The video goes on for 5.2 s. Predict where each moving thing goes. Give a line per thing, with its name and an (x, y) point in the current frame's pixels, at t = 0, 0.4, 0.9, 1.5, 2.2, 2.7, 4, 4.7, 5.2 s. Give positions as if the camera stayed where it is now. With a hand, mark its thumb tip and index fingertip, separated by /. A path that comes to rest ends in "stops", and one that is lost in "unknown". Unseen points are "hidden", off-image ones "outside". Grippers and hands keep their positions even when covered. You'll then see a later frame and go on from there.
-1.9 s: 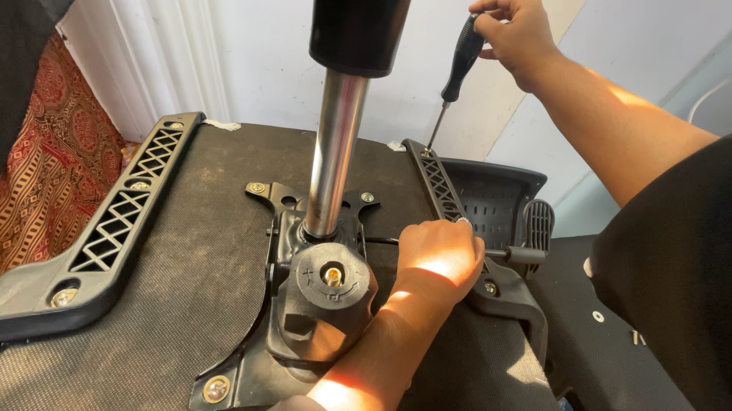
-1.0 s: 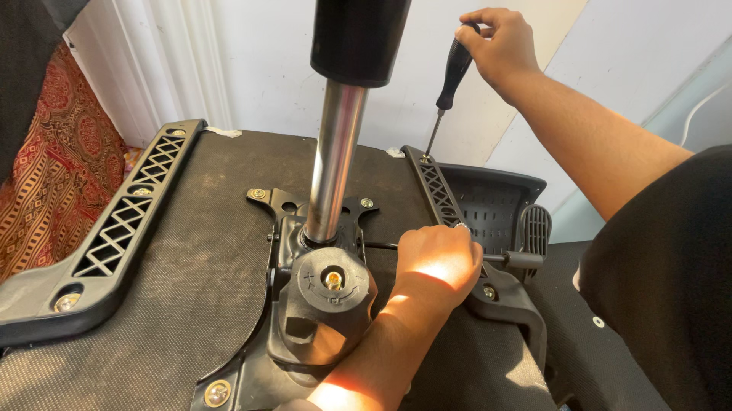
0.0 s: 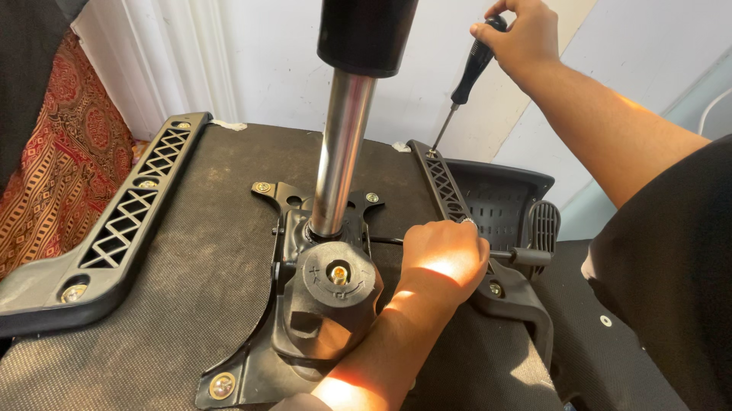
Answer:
right hand: (479, 32)/(492, 23) (478, 31)/(483, 8) (482, 24)/(479, 12) (495, 42)/(498, 21) (478, 31)/(490, 26) (486, 27)/(492, 25) (483, 32)/(491, 31) (486, 33)/(493, 20) (485, 32)/(489, 18)

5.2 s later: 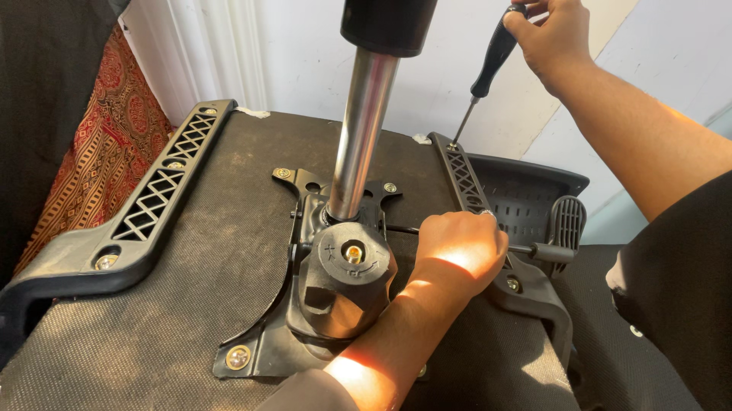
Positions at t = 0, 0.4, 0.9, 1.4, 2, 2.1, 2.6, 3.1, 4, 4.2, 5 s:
right hand: (512, 21)/(517, 7) (510, 19)/(514, 15) (521, 27)/(526, 24) (514, 35)/(524, 16) (515, 35)/(519, 15) (518, 31)/(521, 14) (522, 44)/(526, 20) (505, 44)/(512, 23) (516, 32)/(521, 20) (504, 33)/(523, 30) (506, 37)/(518, 25)

